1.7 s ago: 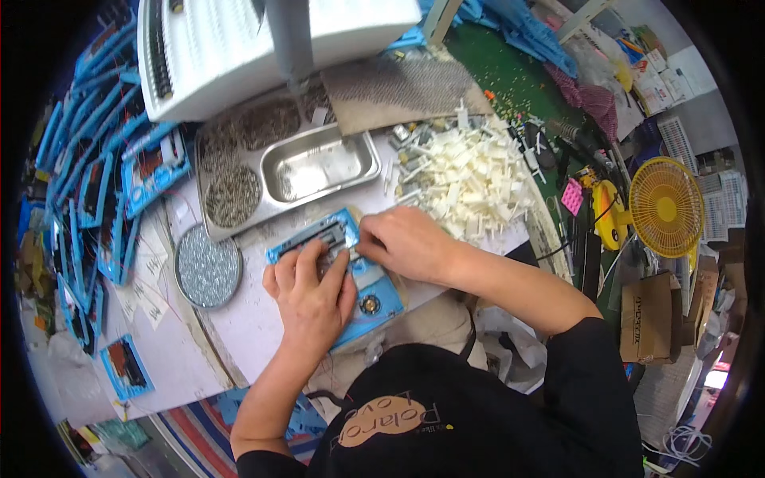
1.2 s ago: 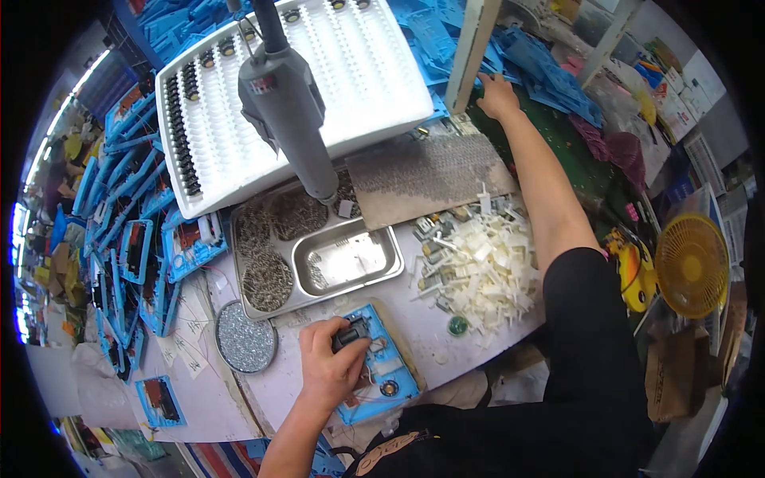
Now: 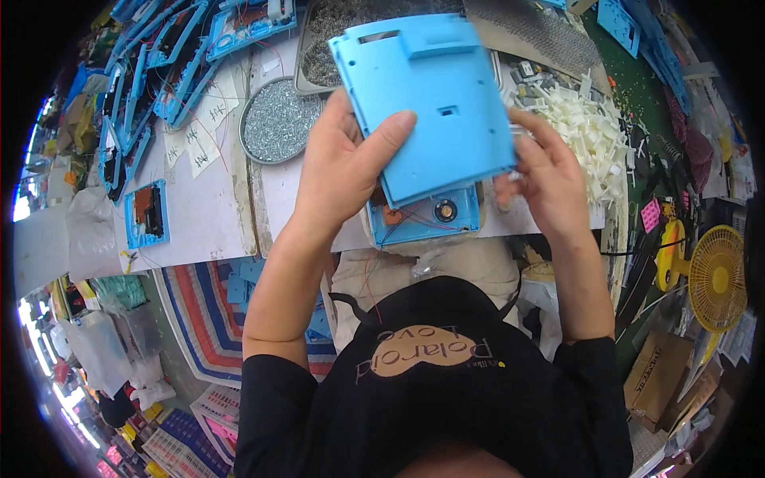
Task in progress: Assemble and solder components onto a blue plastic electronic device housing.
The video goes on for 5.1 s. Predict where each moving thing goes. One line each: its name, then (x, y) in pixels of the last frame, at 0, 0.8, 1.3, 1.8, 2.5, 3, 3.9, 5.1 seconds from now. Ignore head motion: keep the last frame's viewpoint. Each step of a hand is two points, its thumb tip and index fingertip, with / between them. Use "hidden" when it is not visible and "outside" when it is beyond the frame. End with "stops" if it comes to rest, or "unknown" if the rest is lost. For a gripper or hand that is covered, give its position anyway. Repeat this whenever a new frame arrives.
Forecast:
blue plastic back cover: (424, 108) (416, 175) (415, 171) stops
left hand: (419, 121)/(396, 85) (389, 197)/(356, 155) (272, 118)/(264, 112) (276, 125)/(269, 127) (377, 141)/(358, 145) (297, 112)/(283, 123) (295, 143)/(285, 150) (465, 209)/(457, 200)
right hand: (525, 144)/(506, 119) (462, 210)/(453, 168) (467, 182)/(465, 173) (290, 105)/(291, 99) (463, 102)/(463, 96) (456, 101)/(464, 93) (429, 131)/(432, 122) (466, 178)/(457, 152)

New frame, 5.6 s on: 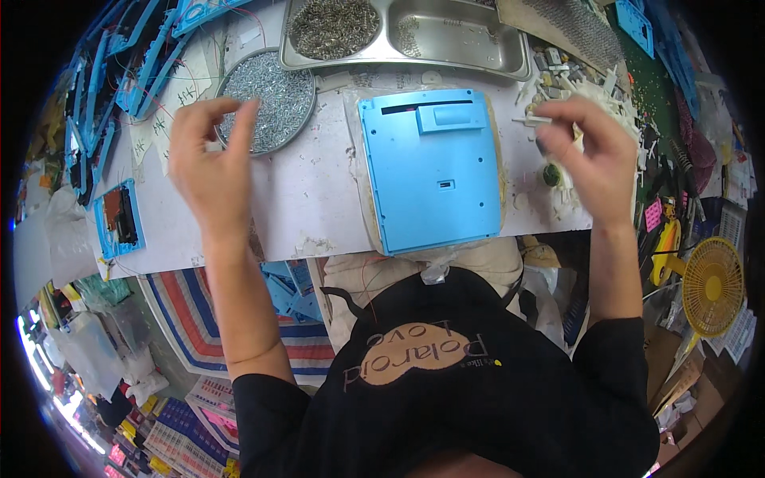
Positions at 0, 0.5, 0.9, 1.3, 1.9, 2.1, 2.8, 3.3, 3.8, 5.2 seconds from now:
grey electric screwdriver: hidden hidden (692, 184) (679, 223) (641, 300) (621, 329) (651, 205) (629, 64) (689, 187) outside
left hand: (259, 110)/(240, 106) (250, 94)/(243, 93) (429, 205)/(431, 198) (455, 214)/(462, 208) (454, 209)/(448, 207) (458, 208)/(449, 205) (459, 214)/(451, 208) (457, 216)/(449, 209) (441, 200)/(438, 192) (309, 131)/(303, 132)

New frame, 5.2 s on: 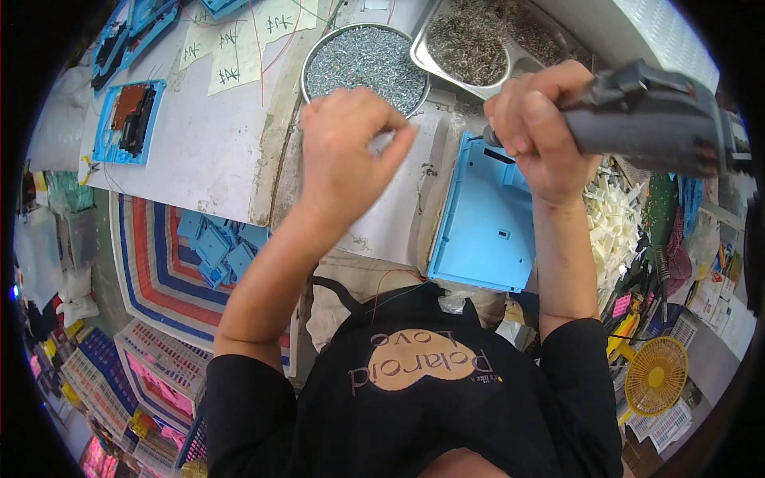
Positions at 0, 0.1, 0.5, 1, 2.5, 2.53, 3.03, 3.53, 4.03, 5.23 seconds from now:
grey electric screwdriver: (633, 125) (661, 177) (656, 189) (657, 290) (599, 378) (594, 377) (663, 343) (664, 264) (672, 315) (692, 174)
left hand: (403, 132)/(399, 130) (414, 153)/(411, 149) (440, 193)/(447, 184) (443, 221)/(452, 218) (427, 279)/(464, 242) (422, 276)/(465, 241) (441, 267)/(473, 239) (493, 250)/(514, 233) (509, 189)/(517, 158) (101, 114)/(100, 102)
right hand: (536, 104)/(547, 117) (565, 134)/(571, 144) (573, 176)/(562, 146) (625, 302)/(599, 259) (505, 381)/(513, 326) (491, 375)/(504, 326) (609, 333)/(612, 303) (628, 234)/(626, 229) (647, 296)/(645, 277) (668, 253)/(701, 227)

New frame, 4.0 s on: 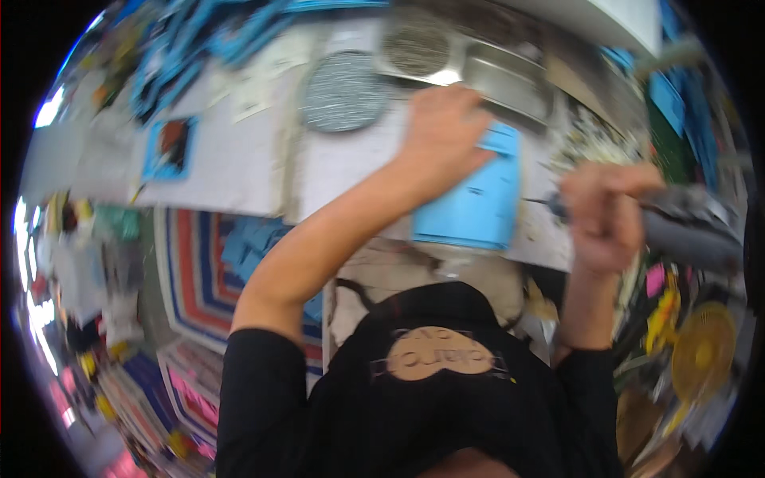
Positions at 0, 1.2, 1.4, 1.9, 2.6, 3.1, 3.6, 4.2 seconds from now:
grey electric screwdriver: (669, 221) (650, 83) stops
blue housing with circuit board: (170, 148) (182, 143) (176, 113) (479, 176) (472, 180) stops
left hand: (484, 157)/(481, 126) (150, 137)/(148, 129) (133, 140)/(126, 123) (426, 237)/(400, 173) (474, 223)/(483, 181) (487, 222)/(488, 174) (467, 265)/(496, 240) (461, 277)/(484, 263)
right hand: (627, 203)/(615, 182) (657, 173)/(686, 136) (532, 246)/(524, 206) (528, 164)/(501, 156) (510, 170)/(525, 156) (526, 203)/(533, 203) (480, 291)/(491, 286) (509, 223)/(504, 211)

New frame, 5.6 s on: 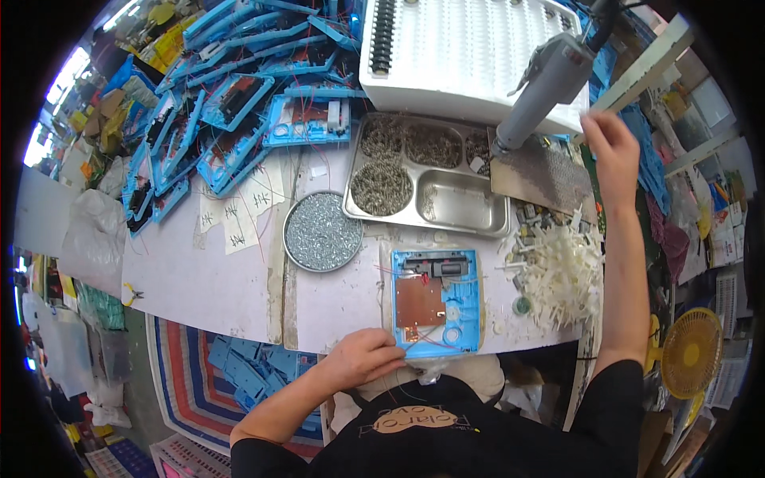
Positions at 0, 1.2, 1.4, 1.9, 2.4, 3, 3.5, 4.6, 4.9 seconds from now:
small round black speaker: hidden (509, 294) (450, 330) stops
white plastic lever piece: hidden hidden hidden hidden hidden hidden (526, 260) (494, 353) (511, 343)
left hand: (400, 363)/(403, 353) (398, 364)/(398, 353) (395, 362)/(398, 351) (393, 363)/(398, 351) (392, 363)/(397, 352) (388, 364)/(393, 352) (442, 233)/(442, 222) (448, 340)/(449, 338) (467, 340)/(465, 327)
right hand: (581, 120)/(579, 119) (515, 294)/(516, 288) (458, 335)/(456, 328) (461, 343)/(457, 332) (476, 329)/(481, 305) (483, 324)/(481, 314) (528, 261)/(530, 249) (484, 367)/(492, 347) (500, 358)/(506, 332)

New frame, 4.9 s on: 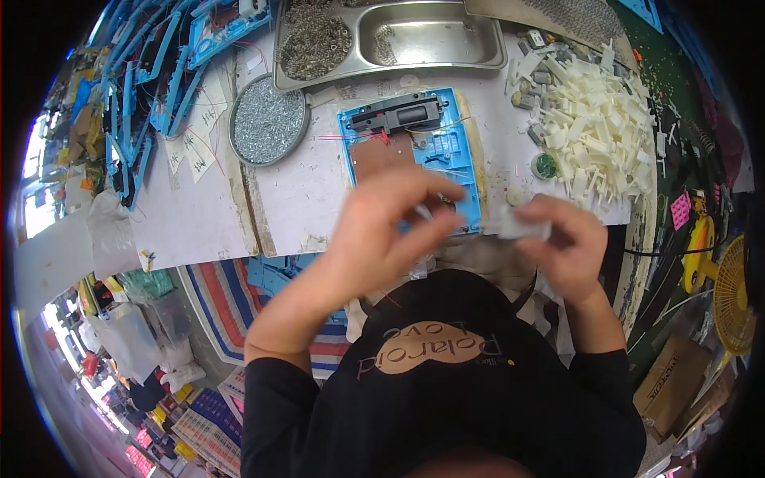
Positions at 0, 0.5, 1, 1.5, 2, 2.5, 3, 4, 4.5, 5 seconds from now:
white plastic lever piece: (520, 225) (537, 195) (439, 180) (440, 178) (451, 180) stops
small grey motor: hidden hidden hidden hidden (514, 92) (506, 100) (538, 153) (551, 164) (495, 204) (468, 208)
left hand: (456, 220)/(451, 200) (446, 168)/(444, 161) (409, 171)/(405, 168) (414, 172)/(408, 169) (410, 172)/(407, 169) (457, 156)/(451, 145) (539, 162)/(532, 175) (517, 184)/(524, 166) (458, 230)/(453, 199) (453, 232)/(440, 199)
right hand: (512, 245)/(516, 206) (538, 215)/(538, 184) (471, 191)/(463, 171) (459, 190)/(452, 172) (524, 97)/(525, 86) (510, 110)/(514, 89) (544, 174)/(553, 166) (562, 177)/(549, 148) (504, 229)/(492, 178) (469, 234)/(461, 183)

